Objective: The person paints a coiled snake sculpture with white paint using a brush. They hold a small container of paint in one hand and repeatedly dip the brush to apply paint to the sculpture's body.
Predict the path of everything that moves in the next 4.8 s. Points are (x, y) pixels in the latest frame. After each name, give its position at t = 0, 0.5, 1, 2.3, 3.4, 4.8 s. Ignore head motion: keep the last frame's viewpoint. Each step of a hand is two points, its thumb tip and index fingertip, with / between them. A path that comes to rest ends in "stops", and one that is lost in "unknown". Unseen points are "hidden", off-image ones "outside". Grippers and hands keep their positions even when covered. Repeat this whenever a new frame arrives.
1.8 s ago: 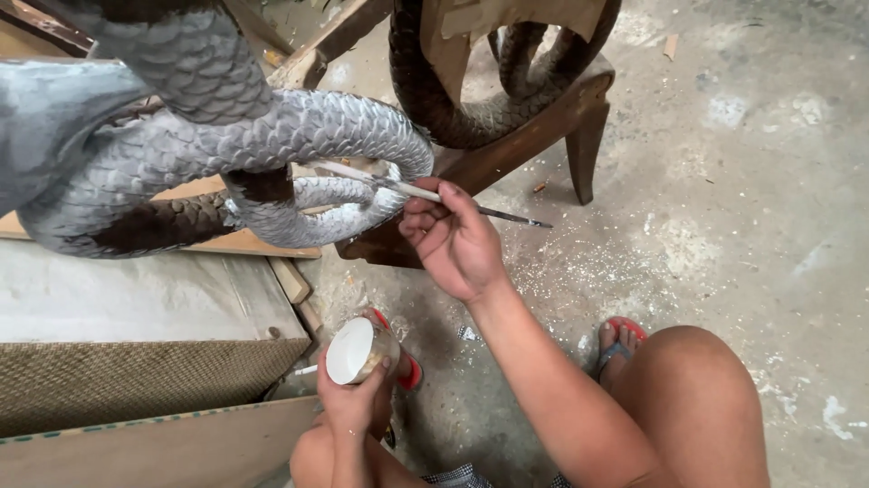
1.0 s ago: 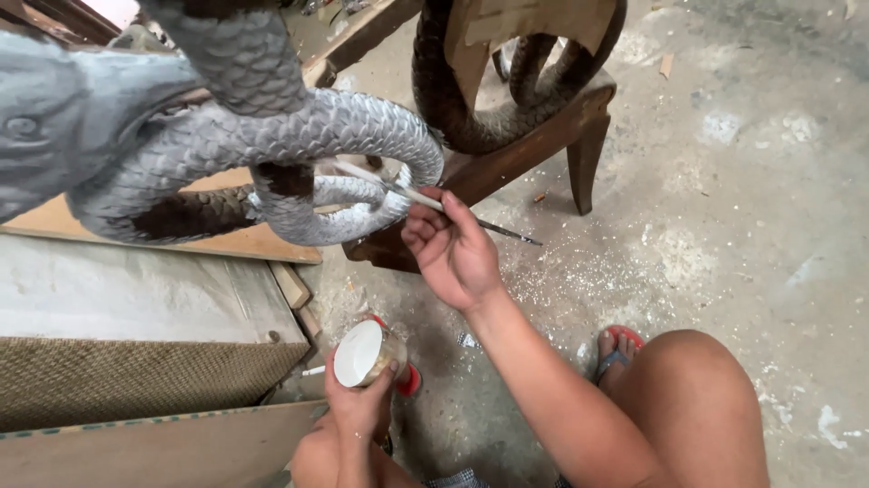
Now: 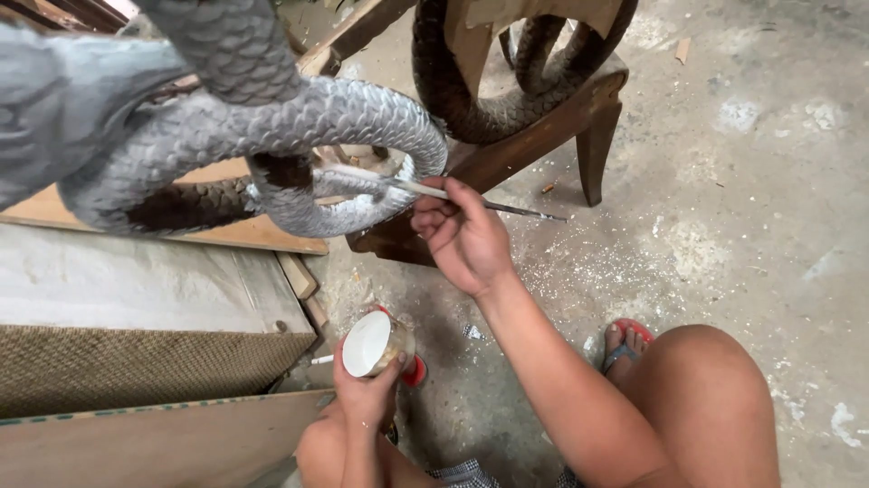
long thin paintbrush: (443, 194) (455, 228) (463, 274) (469, 170) (454, 199) (450, 210)
small cup of white paint: (375, 344) (406, 344) (412, 362) (387, 359) (396, 358) (400, 354)
white cigarette: (323, 359) (351, 349) (353, 361) (332, 367) (338, 364) (345, 359)
left hand: (402, 356)/(359, 333) (440, 363)/(392, 325) (435, 388)/(397, 343) (412, 374)/(371, 347) (419, 376)/(379, 345) (424, 370)/(385, 342)
right hand: (450, 184)/(429, 184) (391, 291)/(395, 297) (420, 312)/(424, 319) (474, 158)/(456, 163) (455, 188)/(440, 191) (440, 199)/(423, 203)

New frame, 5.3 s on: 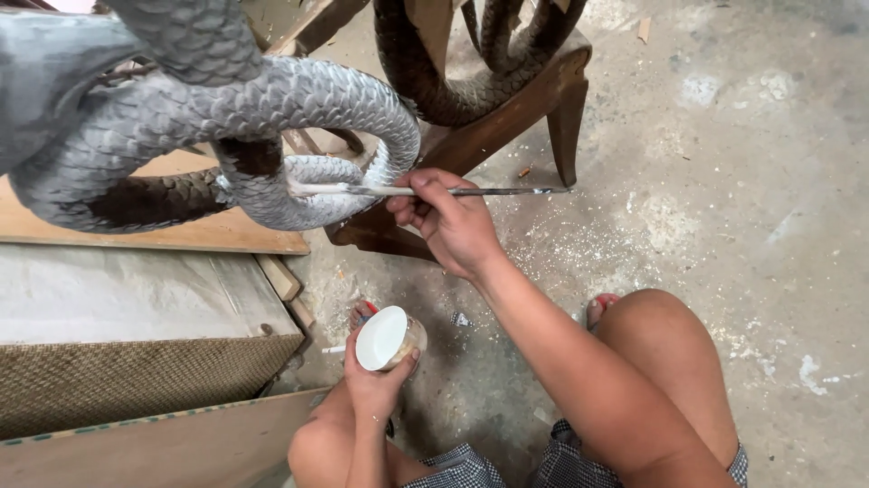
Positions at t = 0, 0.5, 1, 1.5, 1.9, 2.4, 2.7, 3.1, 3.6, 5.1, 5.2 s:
long thin paintbrush: (428, 191) (429, 184) (434, 197) (421, 236) (408, 266) (435, 237) (424, 251) (446, 232) (434, 312) (497, 283) (460, 290)
left hand: (413, 352)/(372, 328) (412, 353)/(371, 328) (410, 355)/(369, 329) (406, 360)/(363, 331) (405, 361)/(361, 333) (406, 361)/(361, 333) (405, 360)/(361, 333) (404, 363)/(360, 334) (408, 373)/(367, 336) (418, 377)/(378, 340) (418, 375)/(377, 338)
right hand: (415, 179)/(399, 185) (421, 169)/(405, 176) (425, 185)/(406, 185) (397, 227)/(384, 217) (389, 266)/(381, 242) (415, 225)/(405, 212) (407, 246)/(398, 225) (431, 218)/(418, 203) (374, 332)/(387, 336) (479, 270)/(469, 269) (448, 296)/(439, 256)

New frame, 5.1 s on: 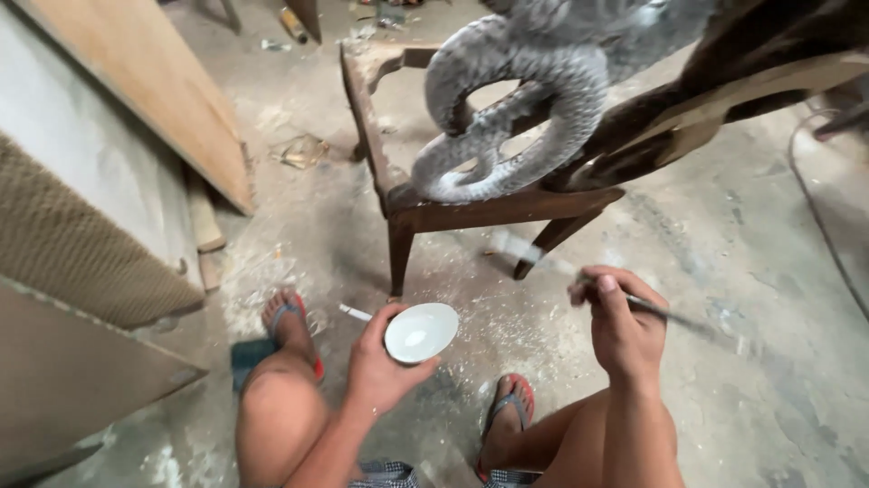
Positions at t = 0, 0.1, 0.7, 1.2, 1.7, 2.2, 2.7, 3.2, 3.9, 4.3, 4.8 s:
long thin paintbrush: (611, 291) (609, 280) (573, 247) (563, 260) (577, 258) (554, 253) (547, 269) (575, 252) (550, 215) (557, 216) (584, 251)
small cup of white paint: (421, 333) (421, 332) (414, 332) (412, 332) (413, 333) (415, 332) (415, 333) (414, 333) (404, 330) stops
right hand: (604, 278)/(584, 276) (605, 280)/(594, 254) (558, 236)/(567, 197) (550, 242)/(559, 195) (561, 236)/(572, 197) (545, 243)/(541, 210) (529, 248)/(529, 213) (562, 242)/(558, 212) (564, 223)/(551, 203) (573, 223)/(558, 201) (581, 241)/(571, 211)

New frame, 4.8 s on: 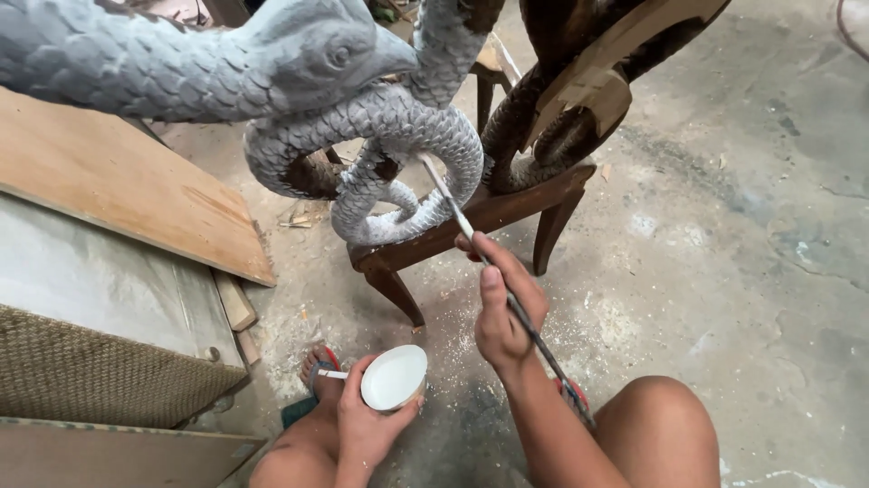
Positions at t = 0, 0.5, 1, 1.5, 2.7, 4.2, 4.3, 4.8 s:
long thin paintbrush: (498, 278) (472, 304) (485, 296) (477, 293) (557, 332) (484, 314) (477, 300) (467, 326)
right hand: (488, 271)/(477, 238) (453, 286)/(443, 255) (463, 276)/(451, 247) (462, 285)/(452, 258) (486, 303)/(484, 294) (460, 308)/(459, 273) (452, 288)/(448, 255) (439, 289)/(426, 255)

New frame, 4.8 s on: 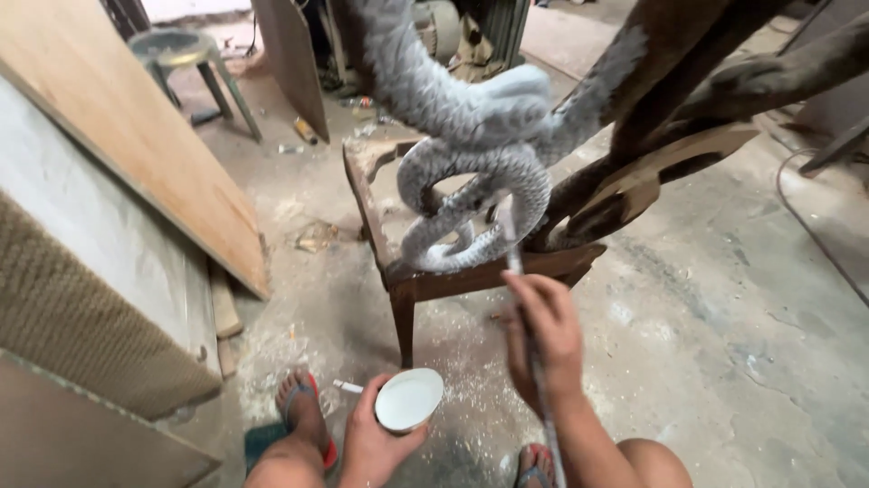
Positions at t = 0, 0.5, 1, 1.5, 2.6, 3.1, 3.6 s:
long thin paintbrush: (531, 339) (526, 349) (519, 341) (526, 341) (499, 348) stops
left hand: (425, 426)/(397, 381) (413, 419)/(379, 377) stops
right hand: (509, 305)/(507, 274) (494, 301)/(489, 270) (491, 300)/(488, 268) (503, 303)/(497, 274) (475, 320)/(473, 289) (472, 315)/(471, 285) (471, 305)/(469, 273)

